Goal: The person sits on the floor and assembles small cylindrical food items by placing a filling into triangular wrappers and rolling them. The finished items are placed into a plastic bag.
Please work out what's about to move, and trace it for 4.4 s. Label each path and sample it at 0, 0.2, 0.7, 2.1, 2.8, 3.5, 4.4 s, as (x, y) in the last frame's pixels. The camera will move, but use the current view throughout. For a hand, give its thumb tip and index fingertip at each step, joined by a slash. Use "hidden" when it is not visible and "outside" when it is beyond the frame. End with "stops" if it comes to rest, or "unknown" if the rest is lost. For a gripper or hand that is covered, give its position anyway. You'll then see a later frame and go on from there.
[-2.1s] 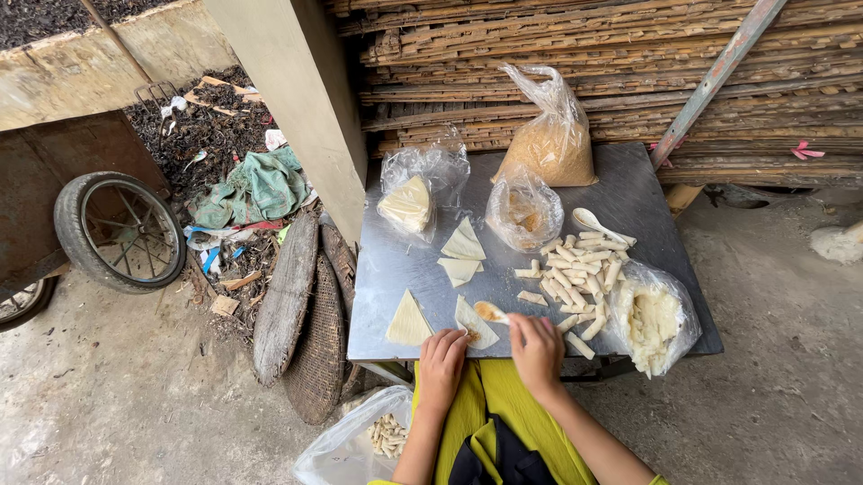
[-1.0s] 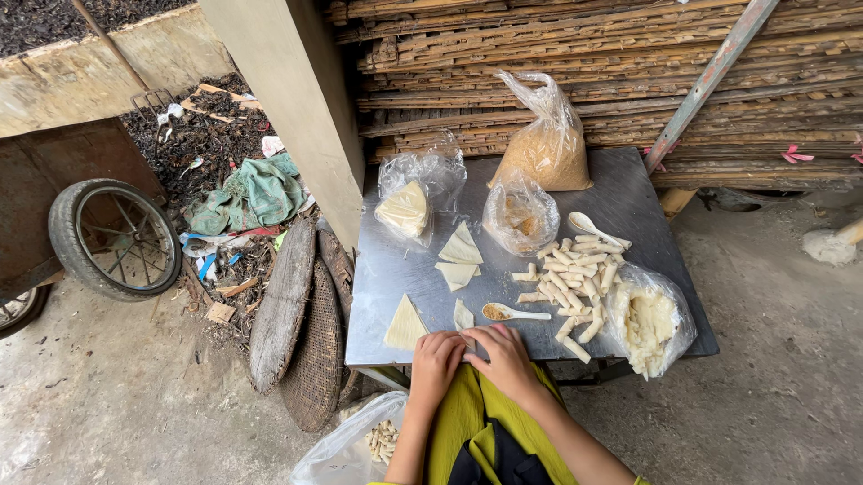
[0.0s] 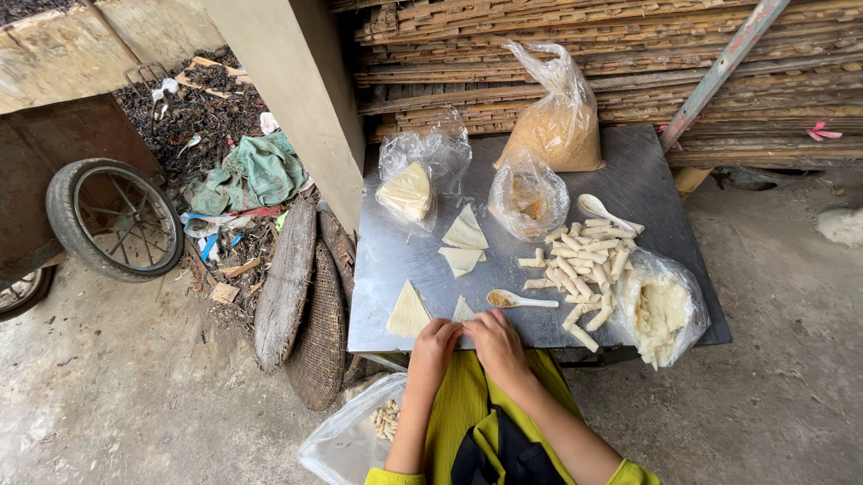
left hand: (459, 332)/(460, 325) (458, 330)/(458, 324) (458, 327)/(458, 319) (461, 332)/(460, 325) (462, 327)/(460, 313) (467, 323)/(457, 296) (467, 282)/(461, 280)
right hand: (467, 330)/(466, 322) (469, 327)/(467, 322) (466, 326)/(463, 308) (467, 331)/(470, 321) (475, 324)/(471, 318) (476, 316)/(476, 303) (533, 301)/(537, 297)

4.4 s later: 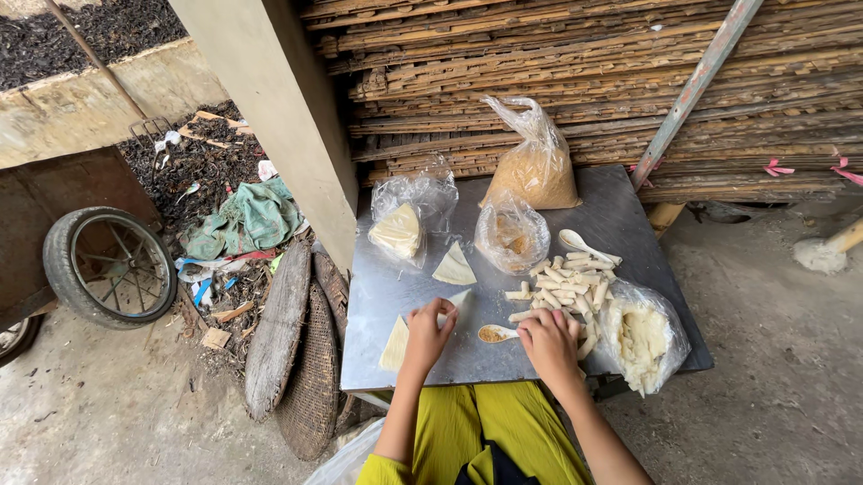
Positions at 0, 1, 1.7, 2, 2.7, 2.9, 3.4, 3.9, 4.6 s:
white spoon for filling: (502, 334) (523, 250) (485, 311) (462, 342) (453, 338) (468, 327) (485, 324) stops
triangular wrapper: (458, 304) (461, 349) (453, 340) (452, 343) (448, 339) (449, 342) (450, 340) (446, 336) (437, 339)
left hand: (456, 313)/(450, 311) (459, 340)/(456, 300) (444, 362)/(445, 356) (441, 373)/(440, 361) (437, 369)/(432, 355) (438, 365)/(431, 349) (444, 366)/(444, 349) (444, 367)/(445, 357) (435, 353)/(432, 347)
right hand: (520, 330)/(523, 326) (530, 246)/(527, 246) (507, 306)/(502, 306) (481, 342)/(477, 334) (482, 342)/(478, 335) (493, 331)/(493, 327) (476, 355)/(484, 340) (457, 364)/(456, 343) (445, 349)/(445, 343)

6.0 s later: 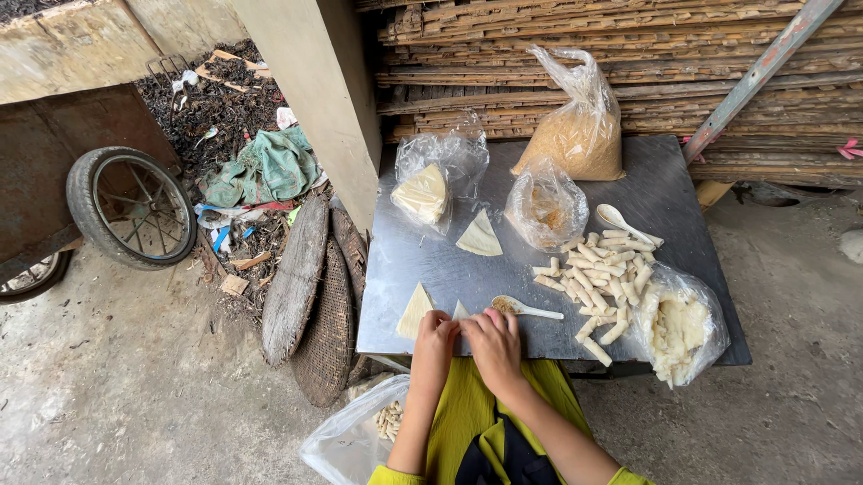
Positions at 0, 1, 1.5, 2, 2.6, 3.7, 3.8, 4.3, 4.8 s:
white spoon for filling: (520, 309) (520, 309) (520, 309) (520, 309) (516, 306) (552, 220) (548, 219) (567, 216) (515, 296)
triangular wrapper: (460, 315) (455, 313) (454, 313) (506, 265) hidden hidden hidden hidden hidden
triangular wrapper: (479, 236) (479, 236) (479, 236) (479, 236) (486, 235) (497, 207) (501, 237) (488, 316) (483, 323)
left hand: (454, 332)/(455, 322) (453, 318)/(451, 308) (450, 317)/(448, 302) (449, 313)/(449, 300) (477, 251)/(476, 244) (481, 207)/(482, 203) (489, 233)/(489, 228) (485, 343)/(486, 333) (480, 347)/(481, 333)
right hand: (467, 331)/(465, 322) (465, 316)/(460, 303) (463, 318)/(459, 299) (514, 274)/(513, 257) (524, 320)/(530, 305) (554, 220)/(552, 220) (552, 219)/(549, 219) (590, 211)/(583, 212) (536, 295)/(526, 291)

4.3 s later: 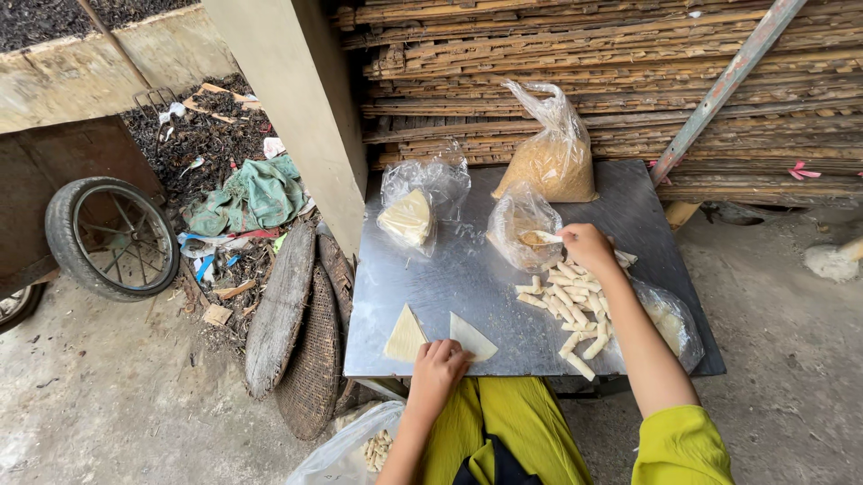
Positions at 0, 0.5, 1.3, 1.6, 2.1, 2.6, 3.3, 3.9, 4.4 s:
white spoon for filling: (542, 238) (493, 318) (473, 346) (497, 330) (506, 332) stops
left hand: (467, 366)/(468, 355) (462, 370)/(463, 356) (459, 372)/(459, 358) (460, 369)/(456, 349) (461, 370)/(461, 356) (455, 365)/(454, 356) (458, 356)/(457, 347) (454, 345)/(454, 340) (455, 347)/(454, 340)
right hand: (565, 234)/(559, 234) (516, 316)/(507, 312) (493, 351)/(488, 341) (514, 333)/(520, 319) (479, 361)/(482, 350) (466, 363)/(464, 352) (468, 348)/(466, 341) stops

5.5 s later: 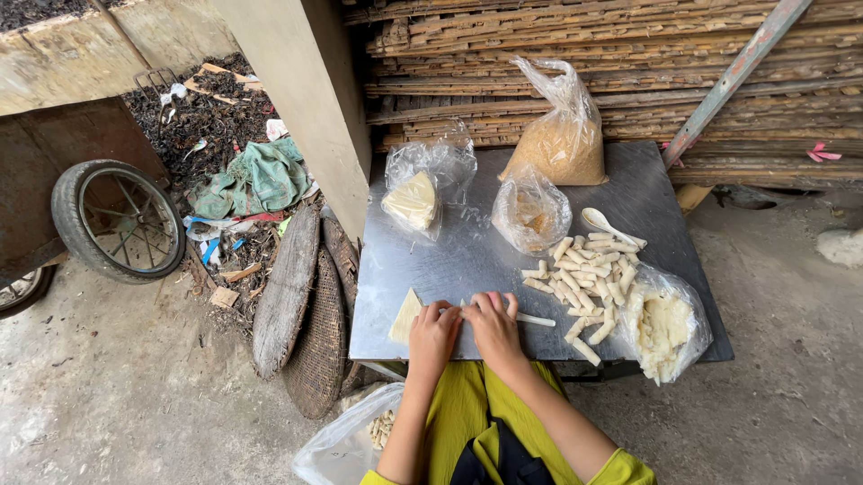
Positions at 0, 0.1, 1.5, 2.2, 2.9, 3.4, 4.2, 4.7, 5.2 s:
triangular wrapper: hidden hidden hidden (441, 234) (452, 237) (459, 246) stops
triangular wrapper: hidden hidden hidden hidden hidden hidden (451, 260) (450, 269) (420, 301)
left hand: (458, 319)/(457, 308) (457, 320)/(456, 307) (410, 334)/(408, 330) (405, 340)/(404, 329) (397, 326)/(394, 325) (399, 326)/(396, 322) (410, 344)/(404, 327) (406, 335)/(403, 329) (411, 326)/(396, 312)
right hand: (472, 316)/(466, 308) (472, 316)/(463, 305) (572, 275)/(586, 244) (460, 231)/(463, 226) (459, 250)/(458, 245) (439, 309)/(421, 277) (460, 272)/(460, 269) (463, 287)/(459, 274) (428, 287)/(428, 287)

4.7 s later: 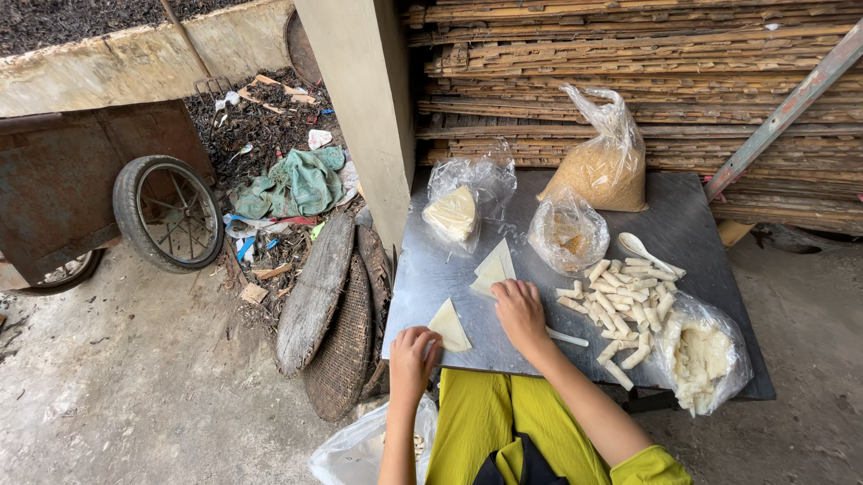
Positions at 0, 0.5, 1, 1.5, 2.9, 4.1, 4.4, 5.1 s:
triangular wrapper: (485, 283) (451, 312) (483, 283) stops
left hand: (438, 343)/(436, 337) (443, 335)/(429, 319) (438, 347)/(426, 323) (430, 339)/(426, 325) (435, 350)/(434, 344) (432, 349)/(424, 343) (428, 348)/(418, 331) (433, 335)/(431, 323)
right hand: (496, 302)/(494, 288) (461, 299)/(461, 299) (486, 295)/(485, 289) (492, 304)/(492, 302) (493, 318)/(486, 302) (482, 334)/(480, 327) (484, 344)/(483, 334) (455, 338)/(455, 332)

